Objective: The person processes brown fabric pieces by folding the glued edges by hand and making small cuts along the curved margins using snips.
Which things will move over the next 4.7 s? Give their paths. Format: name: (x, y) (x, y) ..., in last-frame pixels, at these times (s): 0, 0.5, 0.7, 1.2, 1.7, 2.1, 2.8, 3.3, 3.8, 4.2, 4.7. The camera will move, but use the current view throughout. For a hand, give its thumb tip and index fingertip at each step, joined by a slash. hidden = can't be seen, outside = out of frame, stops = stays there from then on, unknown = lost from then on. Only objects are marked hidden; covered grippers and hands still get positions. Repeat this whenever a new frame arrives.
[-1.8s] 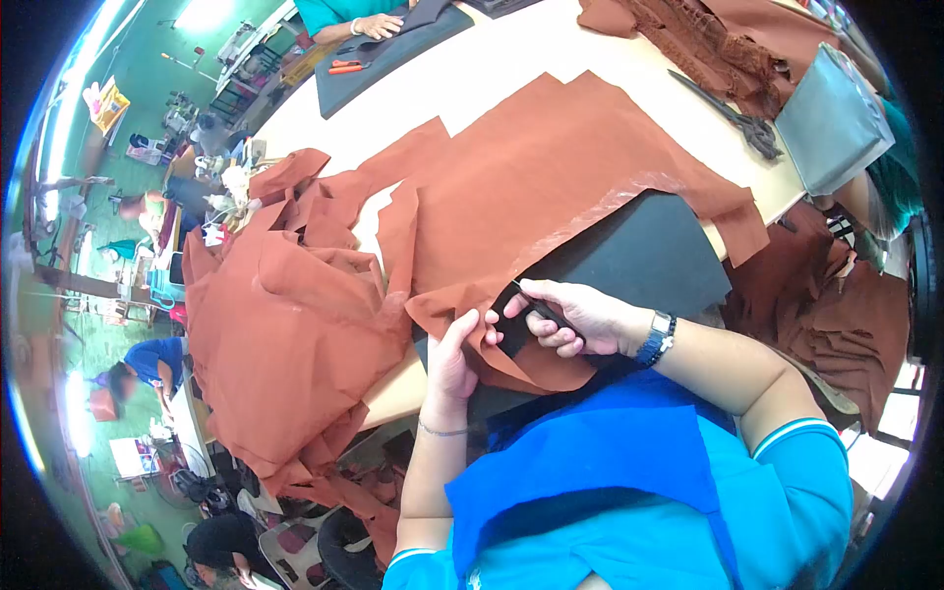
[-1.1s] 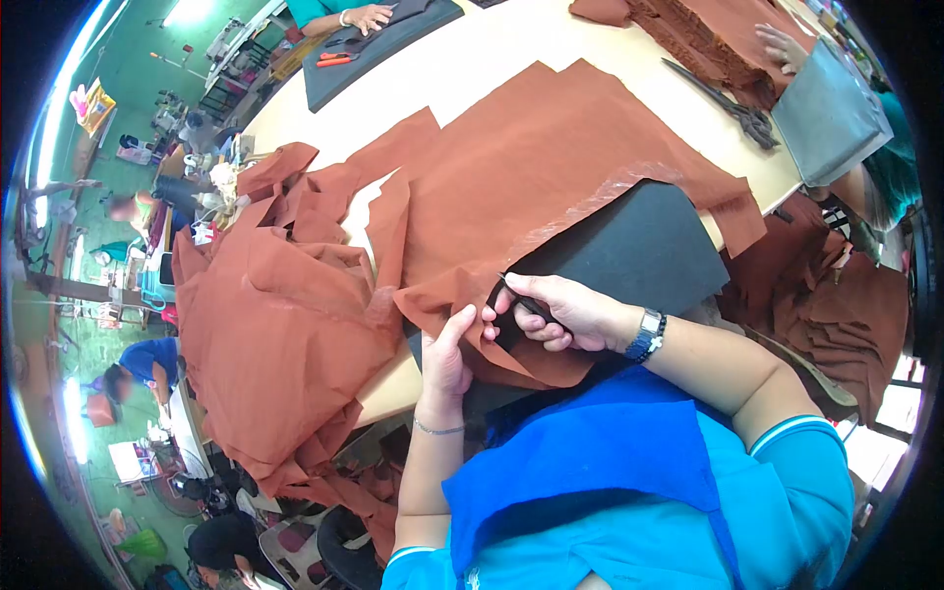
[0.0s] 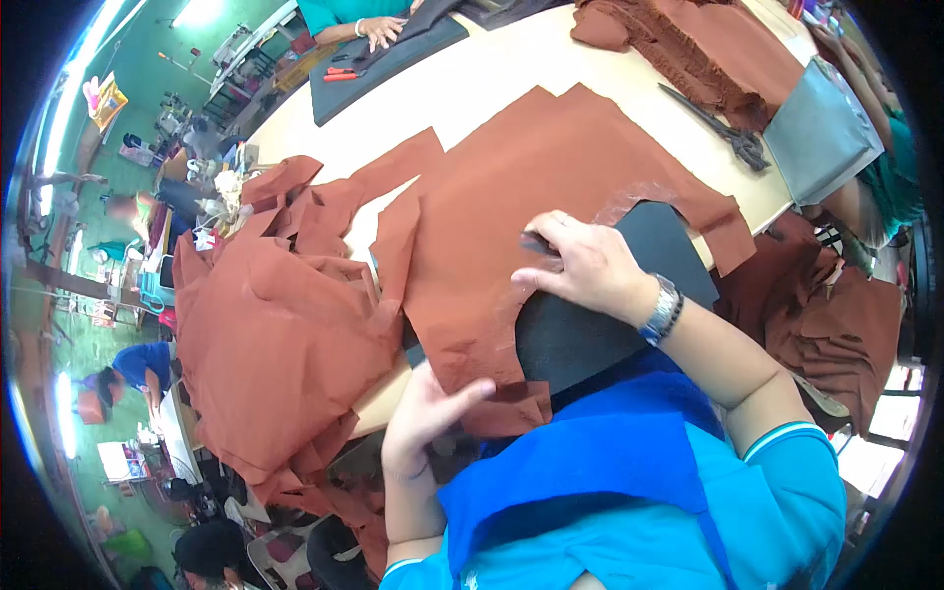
brown fabric piece with glued curved edge: (524, 184) (498, 171) (498, 163) (507, 152) (505, 153) (504, 155) (501, 155) (498, 164) (494, 177) (490, 162) (542, 308)
small black thread snips: (537, 243) (615, 226) (640, 221) (617, 187) (615, 188) (613, 188) (612, 191) (681, 168) (724, 159) stops
left hand: (484, 378)/(469, 335) (500, 236)/(495, 225) (540, 229)/(533, 222) (527, 220)/(524, 219) (526, 219)/(524, 219) (526, 219)/(524, 219) (526, 220)/(523, 220) (435, 227)/(430, 210) (471, 276)/(470, 202) (496, 200)/(459, 162) (509, 346)/(470, 275)
right hand: (522, 284)/(534, 244) (543, 213)/(536, 209) (631, 180)/(607, 199) (610, 164)/(592, 181) (609, 166)/(594, 184) (608, 168)/(593, 187) (604, 168)/(592, 187) (673, 140)/(660, 152) (612, 225)/(623, 208) (613, 245)/(614, 213) (669, 198)/(667, 188)

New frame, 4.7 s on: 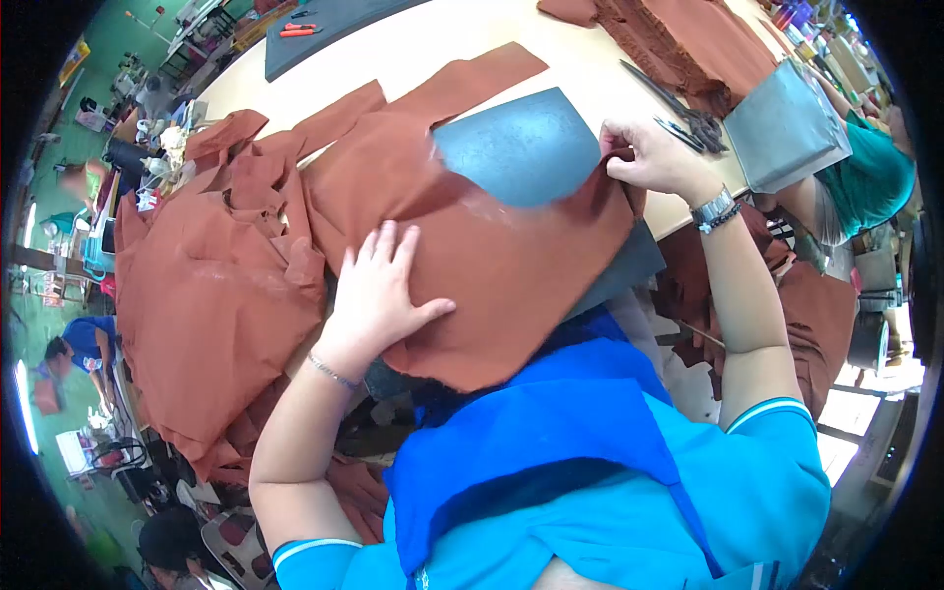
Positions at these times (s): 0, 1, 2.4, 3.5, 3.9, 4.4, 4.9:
brown fabric piece with glued curved edge: (479, 265) (501, 264) (492, 272) (523, 227) (540, 260) (555, 259) (557, 272)
left hand: (444, 305)/(406, 228) (541, 214)/(539, 200) (477, 194)/(495, 193) (486, 300)/(457, 242) (536, 353)/(513, 280) (501, 212)/(504, 199) (492, 226)/(493, 211)
right hand: (619, 162)/(618, 153) (580, 194)/(565, 187) (565, 226)/(545, 203) (598, 99)/(589, 86) (562, 189)/(562, 170) (554, 171)/(541, 149) (544, 249)/(523, 174)

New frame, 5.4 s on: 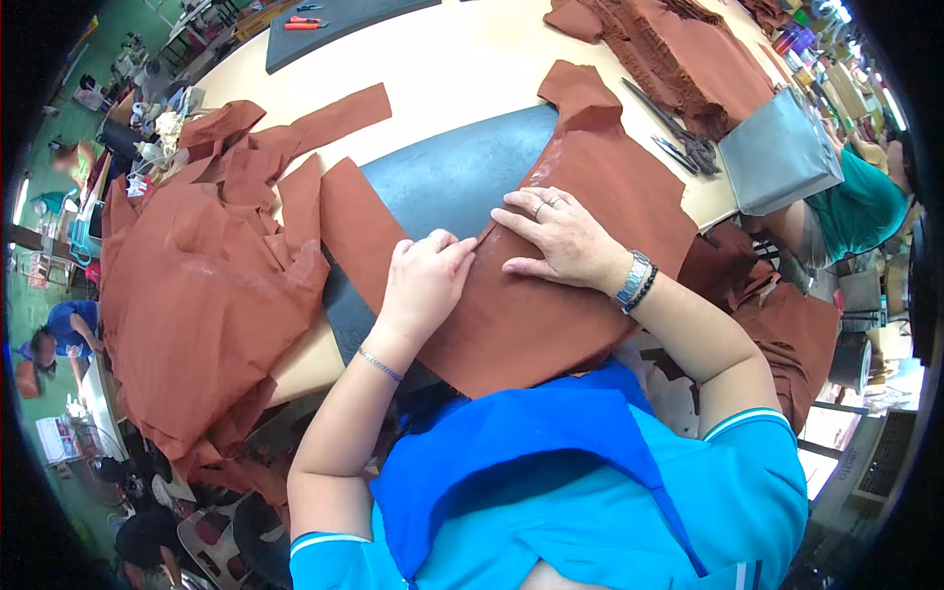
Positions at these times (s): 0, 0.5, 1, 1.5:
left hand: (470, 255)/(473, 243) (448, 269)/(451, 251) (419, 279)/(437, 268) (405, 277)/(410, 271)
right hand: (507, 273)/(498, 216) (485, 306)/(476, 244) (480, 315)/(463, 258) (479, 320)/(455, 262)

